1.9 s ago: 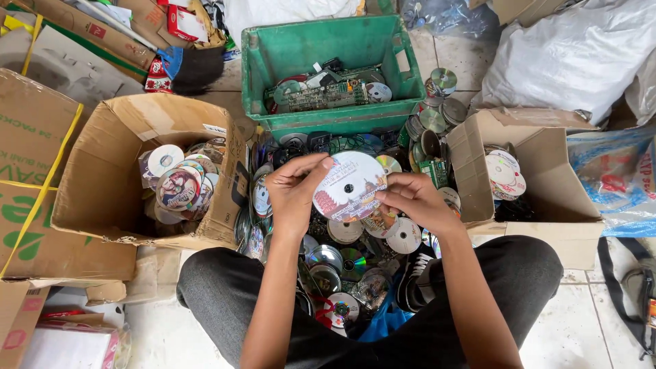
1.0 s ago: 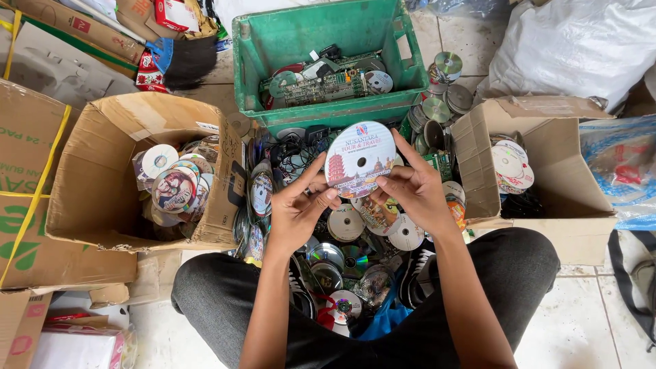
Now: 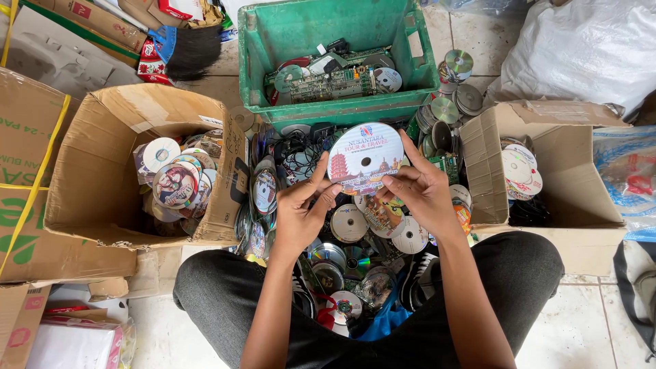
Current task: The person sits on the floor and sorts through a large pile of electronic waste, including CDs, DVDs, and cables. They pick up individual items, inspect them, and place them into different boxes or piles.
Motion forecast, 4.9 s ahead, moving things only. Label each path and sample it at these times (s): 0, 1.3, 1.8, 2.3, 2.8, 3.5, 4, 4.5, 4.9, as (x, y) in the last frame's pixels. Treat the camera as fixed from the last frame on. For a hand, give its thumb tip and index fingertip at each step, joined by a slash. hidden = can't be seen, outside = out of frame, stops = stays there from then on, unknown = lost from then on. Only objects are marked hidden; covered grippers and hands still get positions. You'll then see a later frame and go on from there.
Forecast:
white Nusantara Tour & Travel disc: (366, 159) (361, 164) (364, 176) (358, 167) (360, 160) stops
left hand: (335, 188)/(325, 156) (329, 187)/(318, 157) (334, 180)/(334, 187) (315, 170)/(325, 164) (332, 182)/(322, 157) (329, 186)/(319, 158) (342, 196)/(321, 156) (346, 200)/(321, 154) (349, 199)/(323, 153)
right hand: (387, 180)/(399, 135) (408, 163)/(400, 140) (407, 156)/(405, 186) (402, 164)/(396, 158) (394, 169)/(399, 146) (399, 172)/(404, 146) stops

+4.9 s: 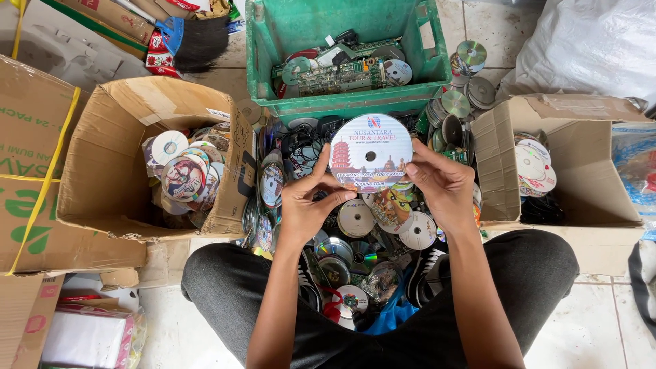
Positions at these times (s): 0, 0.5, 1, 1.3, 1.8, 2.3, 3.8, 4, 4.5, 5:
white Nusantara Tour & Travel disc: (371, 154) (372, 155) (372, 155) (370, 154) (367, 150) (366, 141) (391, 62) stops
left hand: (358, 195)/(333, 148) (359, 197)/(333, 149) (359, 198)/(332, 149) (360, 193)/(334, 148) (354, 186)/(330, 147) (343, 175)/(330, 135) (365, 138)/(362, 128) (362, 141)/(359, 130) (341, 173)/(345, 164) (345, 190)/(346, 180)
right hand: (409, 169)/(417, 143) (411, 170)/(417, 143) (411, 169)/(417, 143) (410, 170)/(417, 144) (396, 169)/(406, 139) (392, 155)/(399, 131) (406, 71)/(405, 70) (404, 77)/(400, 73) (388, 136)/(385, 132) (379, 185)/(375, 180)

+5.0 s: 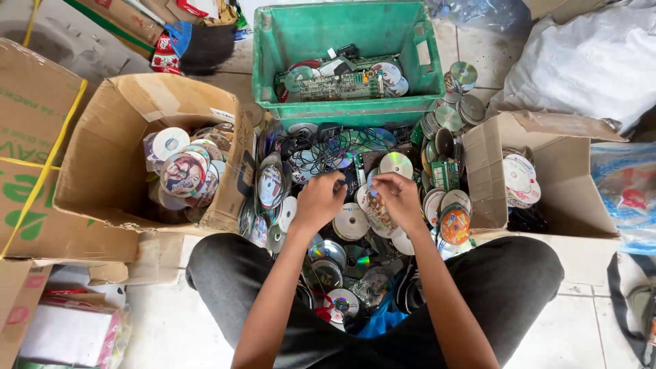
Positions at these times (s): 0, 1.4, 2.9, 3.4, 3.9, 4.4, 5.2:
black power adapter with cable: (330, 132) (330, 133) (354, 159) (307, 140) (349, 166) (336, 186) (338, 185)
left hand: (343, 188)/(344, 179) (337, 139)/(324, 134) (380, 165)/(372, 159) (332, 149)/(320, 142) (363, 169)/(368, 166) (353, 145)/(354, 170) (355, 151)/(360, 153)
right hand: (375, 183)/(371, 179) (367, 151)/(364, 144) (372, 148)/(394, 159) (403, 144)/(397, 152) (378, 160)/(368, 154) (339, 167)/(339, 162) (383, 136)/(375, 126)

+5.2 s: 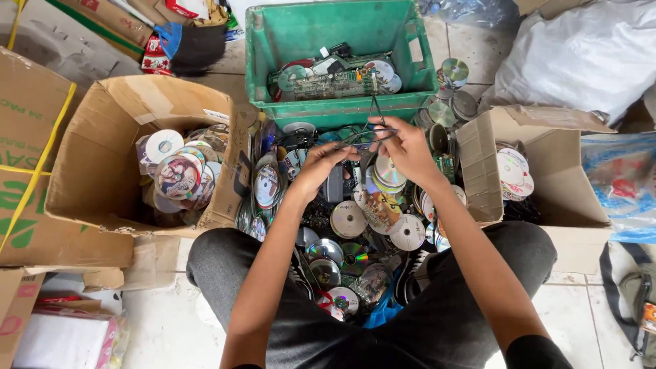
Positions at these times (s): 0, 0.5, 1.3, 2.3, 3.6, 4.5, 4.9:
black power adapter with cable: (334, 181) (339, 183) (344, 147) (350, 162) (344, 164) (356, 185) (356, 161)
left hand: (350, 147)/(355, 149) (357, 151)/(361, 139) (341, 129)/(335, 127) (340, 135)/(359, 130) (345, 143)/(343, 138) (354, 164)/(361, 158) (347, 147)/(349, 142)
right hand: (377, 131)/(369, 122) (410, 154)/(402, 114) (382, 150)/(372, 135) (353, 185)/(350, 195) (360, 174)/(351, 189) (393, 146)/(399, 165) (382, 155)/(368, 169)

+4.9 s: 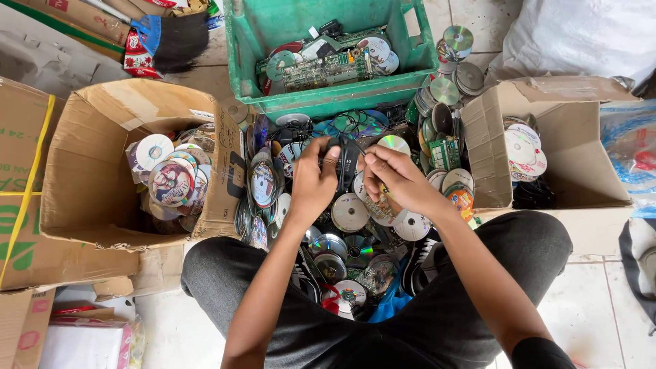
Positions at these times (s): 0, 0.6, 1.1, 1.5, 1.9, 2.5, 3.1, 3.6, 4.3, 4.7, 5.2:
black power adapter with cable: (343, 162) (341, 157) (325, 153) (355, 178) (353, 182) (350, 185) (346, 192) (346, 192) (346, 195) stops
left hand: (334, 147)/(336, 141) (332, 145)/(332, 136) (297, 135)/(307, 131) (346, 154)/(359, 150) (349, 164)/(353, 159) (351, 156)/(358, 166) (343, 158)/(350, 174) (346, 174)/(356, 160) (344, 179)/(348, 175) (347, 185)/(353, 178) (349, 186)/(353, 178)
right hand: (370, 155)/(356, 171) (374, 157)/(356, 166) (343, 191)/(337, 207) (370, 170)/(378, 177) (378, 157)/(370, 162) (367, 174)/(364, 151) (361, 176)/(351, 152) (361, 171)/(360, 164) (360, 180)/(360, 172) (367, 188)/(360, 176) (365, 186)/(363, 181)

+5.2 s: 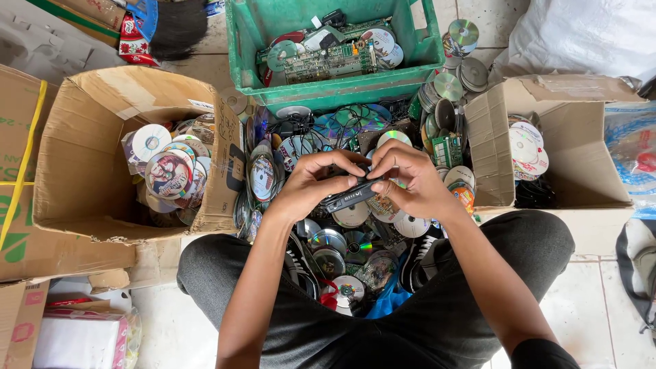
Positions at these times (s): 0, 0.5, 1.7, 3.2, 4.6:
black power adapter with cable: (352, 194) (375, 170) (502, 193) hidden hidden
left hand: (357, 181)/(361, 173) (370, 151)/(371, 145) (518, 179)/(527, 174) (313, 197)/(320, 190) (387, 165)/(394, 139)
right hand: (372, 181)/(370, 176) (381, 184)/(387, 150) (513, 204)/(510, 181) (352, 205)/(339, 198) (402, 154)/(395, 148)

